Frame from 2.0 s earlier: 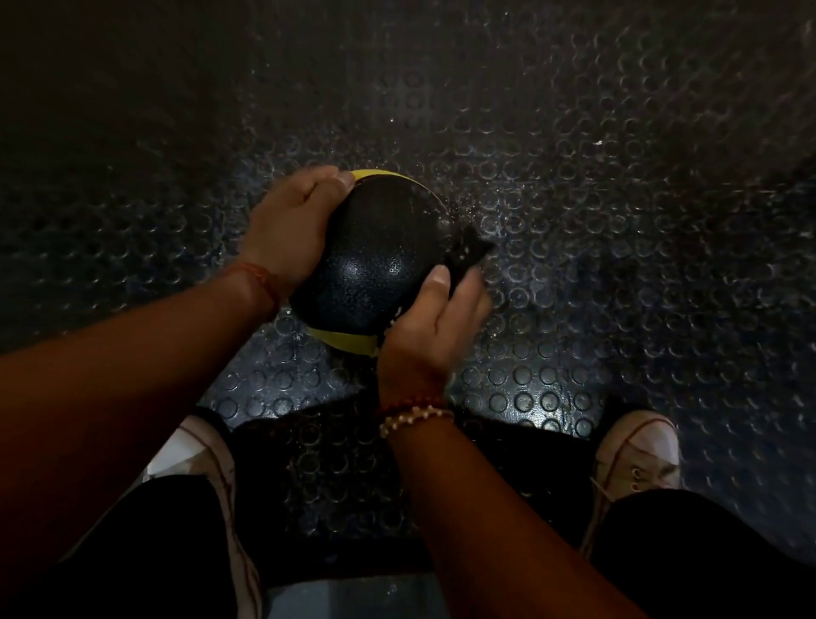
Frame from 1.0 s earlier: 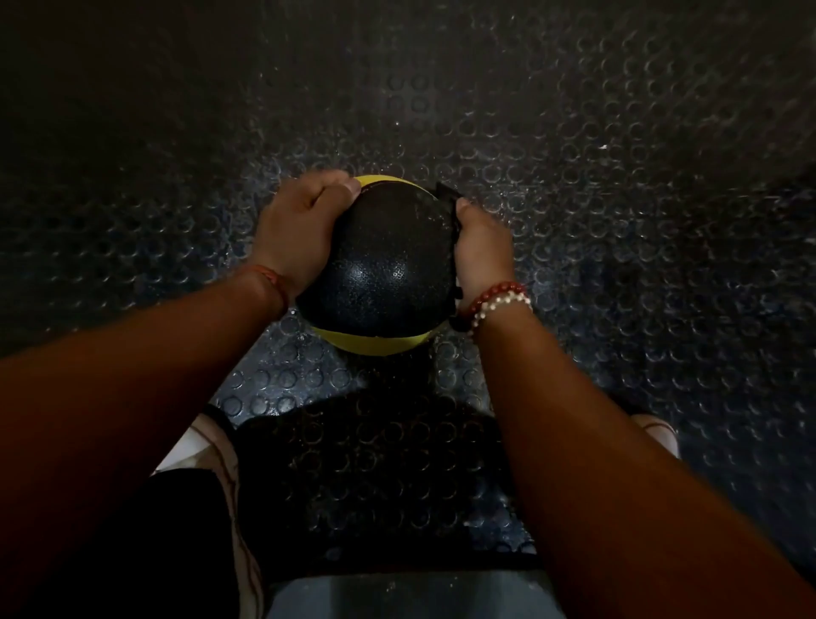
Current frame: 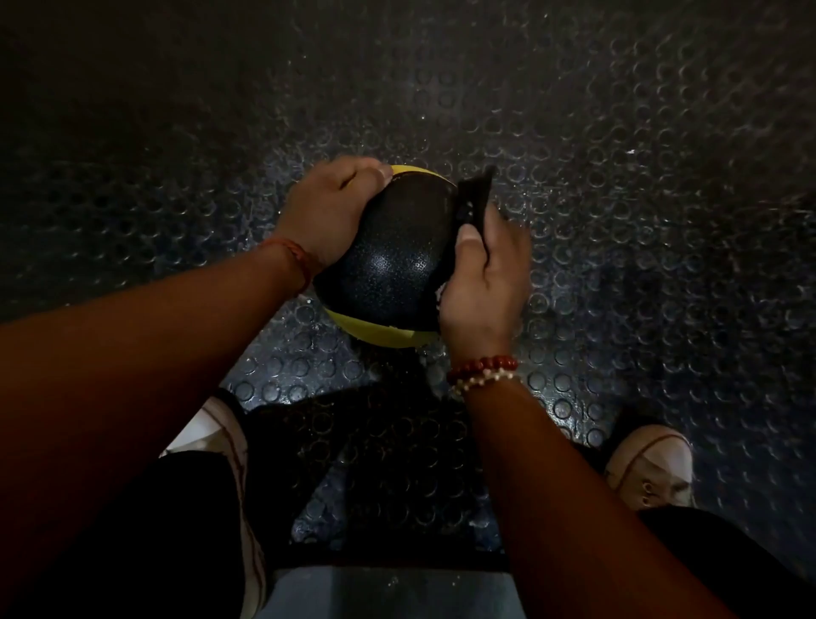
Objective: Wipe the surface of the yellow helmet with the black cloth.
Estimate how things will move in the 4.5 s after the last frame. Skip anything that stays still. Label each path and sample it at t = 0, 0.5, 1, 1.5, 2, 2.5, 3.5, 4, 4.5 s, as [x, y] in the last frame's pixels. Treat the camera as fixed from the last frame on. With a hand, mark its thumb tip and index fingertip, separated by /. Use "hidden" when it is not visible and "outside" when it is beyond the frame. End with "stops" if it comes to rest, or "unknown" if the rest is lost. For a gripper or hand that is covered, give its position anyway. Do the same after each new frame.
black cloth: [473, 204] [482, 201] [466, 186] [449, 180] [479, 212] [486, 220] [443, 180] [472, 193] [483, 223]
left hand: [385, 168]/[396, 169] [391, 168]/[399, 172] [399, 169]/[399, 169] [401, 171]/[408, 171] [396, 167]/[407, 168] [396, 168]/[408, 170] [408, 169]/[407, 170] [403, 165]/[408, 166] [399, 171]/[410, 169]
right hand: [470, 228]/[469, 195] [489, 211]/[466, 227] [475, 184]/[472, 164] [458, 179]/[442, 164] [465, 205]/[463, 182] [476, 223]/[480, 205] [458, 161]/[442, 162] [473, 195]/[488, 169] [487, 187]/[466, 211]

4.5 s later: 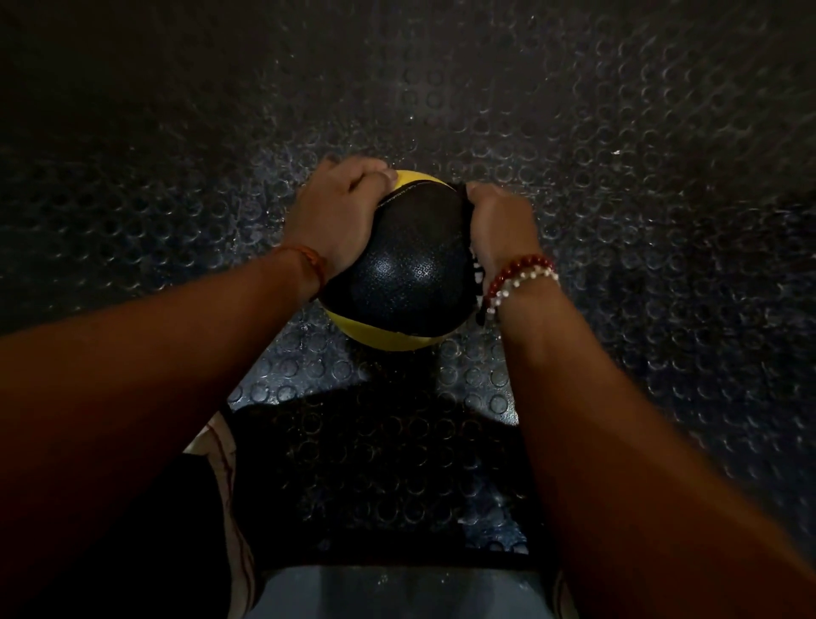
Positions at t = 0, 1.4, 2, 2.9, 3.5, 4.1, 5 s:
yellow and black ball: [398, 259] [398, 262] [395, 264] [398, 268] [405, 280] [407, 286] [417, 290]
black cloth: [469, 223] [441, 167] [446, 179] [444, 177] [437, 181] [439, 187] [433, 191]
left hand: [385, 172]/[397, 170] [383, 173]/[388, 166] [382, 170]/[387, 175] [385, 182]/[387, 178] [412, 207]/[409, 186] [421, 219]/[389, 157] [392, 202]/[389, 192]
right hand: [473, 188]/[453, 211] [450, 164]/[435, 168] [453, 183]/[454, 158] [453, 173]/[438, 177] [448, 181]/[433, 187] [449, 184]/[433, 189] [454, 189]/[438, 213]

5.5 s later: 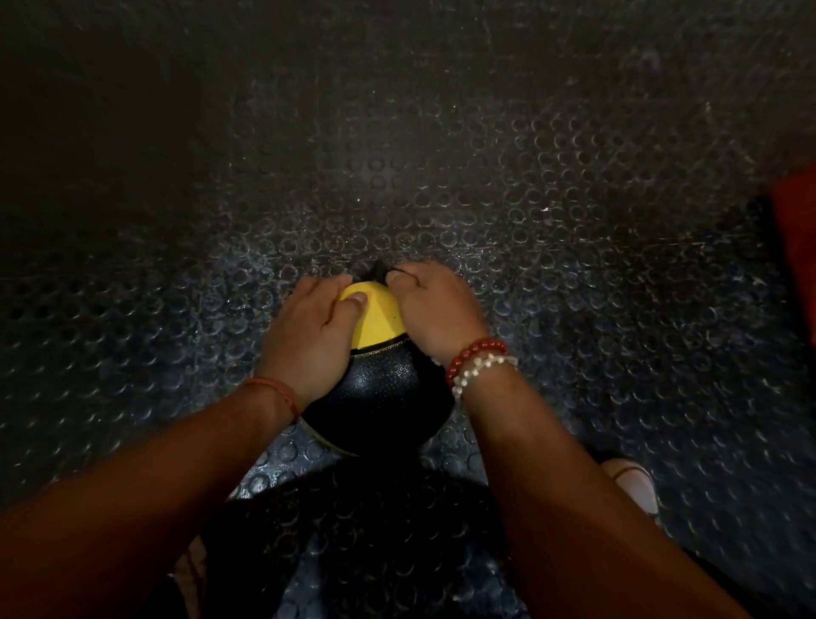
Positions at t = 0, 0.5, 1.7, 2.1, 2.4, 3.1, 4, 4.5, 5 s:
yellow and black ball: [375, 369] [367, 346] [361, 341] stops
black cloth: [379, 272] [448, 307] [431, 292] [422, 280] [436, 295] [439, 298] [418, 280] [425, 282] [374, 257]
left hand: [355, 293]/[351, 274] [332, 272]/[337, 263] [329, 281]/[326, 258] [331, 291]/[326, 264] [332, 287]/[323, 262] [334, 286]/[327, 263] [332, 285]/[325, 262] [336, 285]/[329, 261] [329, 290]/[324, 263]
right hand: [393, 268]/[382, 293] [447, 310]/[427, 311] [428, 297]/[432, 285] [421, 279]/[412, 292] [440, 306]/[430, 297] [441, 304]/[431, 298] [420, 287]/[420, 270] [440, 285]/[426, 288] [381, 258]/[372, 259]

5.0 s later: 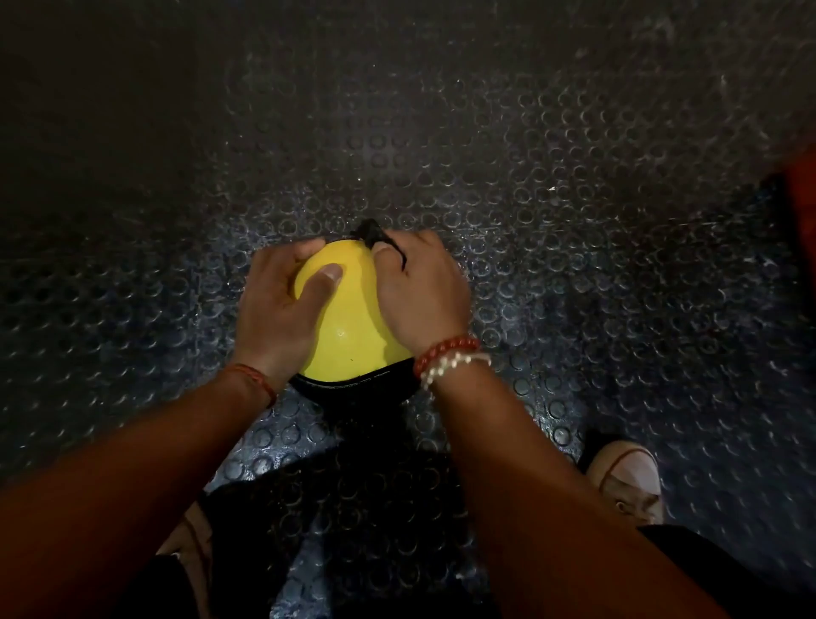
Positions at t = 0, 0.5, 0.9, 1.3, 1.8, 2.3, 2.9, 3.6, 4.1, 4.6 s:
black cloth: [376, 236] [444, 290] [396, 243] [441, 282] [407, 244] [434, 292] [396, 258] [425, 257] [371, 230] [383, 243]
left hand: [330, 269]/[324, 243] [330, 265]/[323, 240] [332, 268]/[326, 240] [335, 265]/[326, 242] [332, 269]/[326, 242] [290, 240]/[312, 265] [321, 249]/[318, 237] stops
right hand: [383, 237]/[374, 238] [445, 299]/[429, 298] [395, 248]/[393, 234] [434, 276]/[423, 293] [409, 246]/[394, 251] [433, 286]/[412, 297] [396, 278]/[398, 250] [428, 259]/[411, 271] [385, 224]/[377, 255] [387, 258]/[396, 233]

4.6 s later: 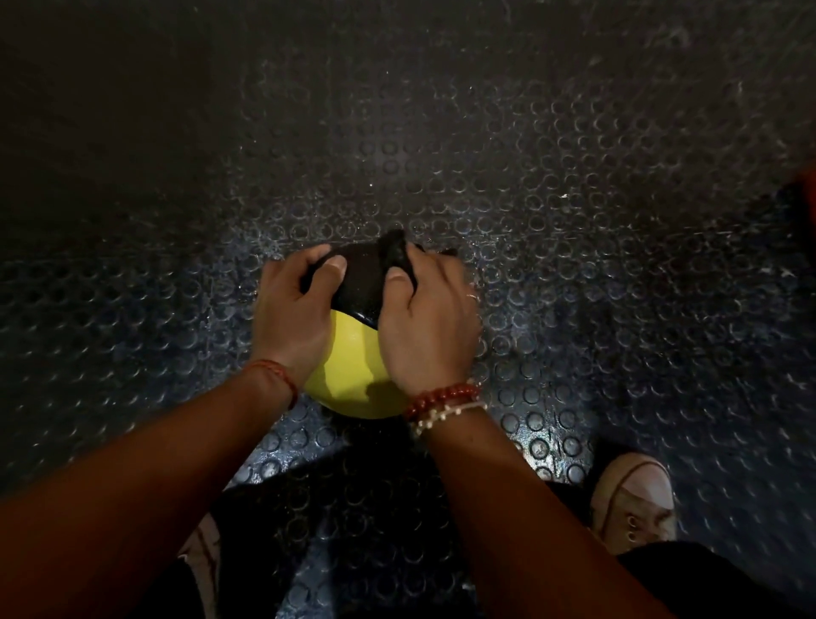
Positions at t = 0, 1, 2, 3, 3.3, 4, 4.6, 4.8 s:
yellow and black ball: [376, 331] [374, 329] [373, 329] [372, 331] [371, 331] [372, 329] [374, 327] [370, 313]
black cloth: [395, 250] [392, 242] [379, 239] [390, 238] [451, 286] [376, 233] [451, 281] [451, 262]
left hand: [330, 257]/[330, 244] [328, 256]/[330, 246] [328, 261]/[327, 247] [326, 262]/[328, 251] [326, 260]/[329, 250] [329, 262]/[331, 251] [334, 257]/[335, 242] [319, 247]/[321, 230]
right hand: [400, 265]/[408, 240] [402, 245]/[398, 239] [387, 237]/[382, 249] [393, 238]/[384, 254] [445, 288]/[426, 306] [383, 233]/[377, 253] [451, 278]/[429, 293] [443, 276]/[437, 270]

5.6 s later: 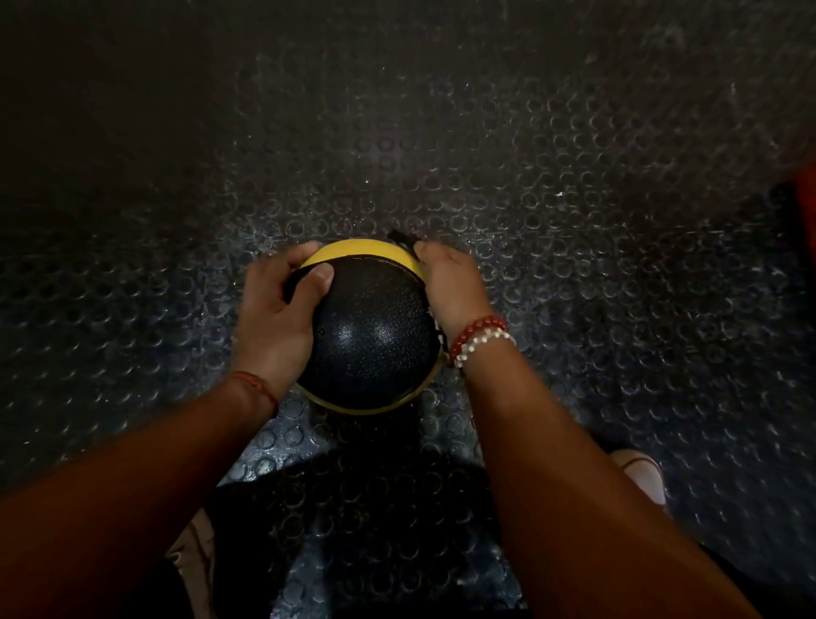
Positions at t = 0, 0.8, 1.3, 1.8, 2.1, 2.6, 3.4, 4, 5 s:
black cloth: [404, 241] [408, 246] [372, 236] [408, 243] [360, 233] [404, 242] [415, 253] [449, 291] [393, 233]
left hand: [326, 267]/[325, 249] [330, 264]/[330, 244] [326, 272]/[326, 246] [335, 267]/[330, 245] [335, 271]/[331, 248] [337, 261]/[332, 245] [329, 262]/[327, 245] [320, 247]/[331, 248] [321, 274]/[313, 254]
right hand: [419, 240]/[409, 270] [433, 251]/[415, 258] [381, 236]/[376, 234] [412, 247]/[401, 255] [373, 229]/[366, 235] [410, 250]/[397, 251] [420, 263]/[411, 247] [441, 277]/[427, 297] [406, 236]/[390, 263]

